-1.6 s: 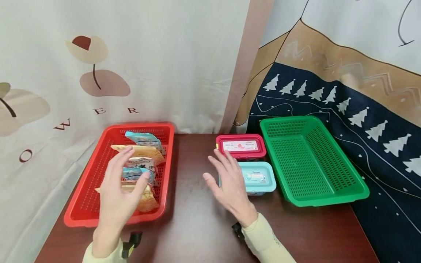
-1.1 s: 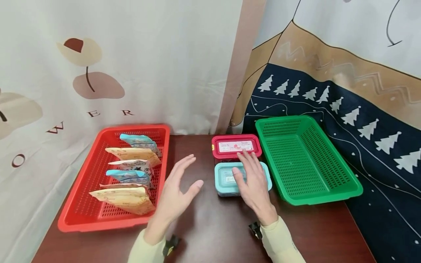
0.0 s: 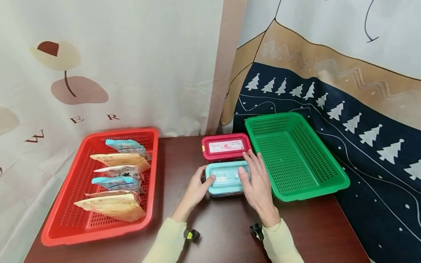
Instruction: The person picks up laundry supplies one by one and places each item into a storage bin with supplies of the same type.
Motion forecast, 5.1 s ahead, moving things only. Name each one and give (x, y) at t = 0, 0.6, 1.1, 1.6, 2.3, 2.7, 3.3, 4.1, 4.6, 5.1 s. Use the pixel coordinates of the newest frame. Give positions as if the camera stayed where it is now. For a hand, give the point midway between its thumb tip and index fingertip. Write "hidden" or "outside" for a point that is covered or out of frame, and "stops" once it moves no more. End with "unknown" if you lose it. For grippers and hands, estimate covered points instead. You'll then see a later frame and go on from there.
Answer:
light blue laundry pod box: (228, 179) (219, 180) (212, 181) (212, 181) (212, 180) (213, 180) (214, 180) (246, 164) (290, 140) (295, 133)
left hand: (206, 171) (192, 174) (184, 174) (181, 176) (181, 179) (181, 179) (181, 179) (213, 161) (256, 135) (268, 128)
right hand: (236, 161) (232, 165) (230, 167) (231, 170) (230, 174) (230, 174) (233, 173) (269, 156) (309, 132) (310, 127)

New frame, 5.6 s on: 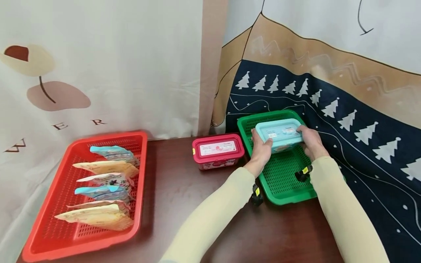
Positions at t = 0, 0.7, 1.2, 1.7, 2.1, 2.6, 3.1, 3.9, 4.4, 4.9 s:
pink laundry pod box: (218, 152) (218, 152) (218, 152) (218, 152) (218, 152) (218, 152) (218, 152) (219, 152) (218, 152) (208, 156)
left hand: (255, 133) (251, 138) (258, 132) (262, 131) (252, 135) (227, 140) (195, 145) (187, 145) (189, 146) (178, 151)
right hand: (295, 128) (289, 131) (289, 128) (289, 125) (282, 128) (281, 139) (266, 153) unknown

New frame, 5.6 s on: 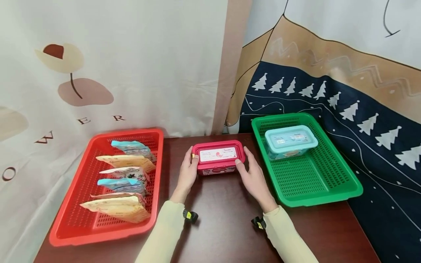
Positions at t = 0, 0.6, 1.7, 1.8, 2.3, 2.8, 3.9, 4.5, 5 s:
pink laundry pod box: (218, 157) (218, 157) (218, 158) (219, 159) (221, 161) (223, 159) (263, 157) (301, 158) (315, 158)
left hand: (188, 151) (190, 154) (189, 155) (189, 156) (190, 159) (191, 156) (227, 153) (264, 155) (282, 155)
right hand: (236, 154) (236, 149) (234, 152) (235, 152) (236, 155) (242, 154) (284, 153) (321, 152) (335, 152)

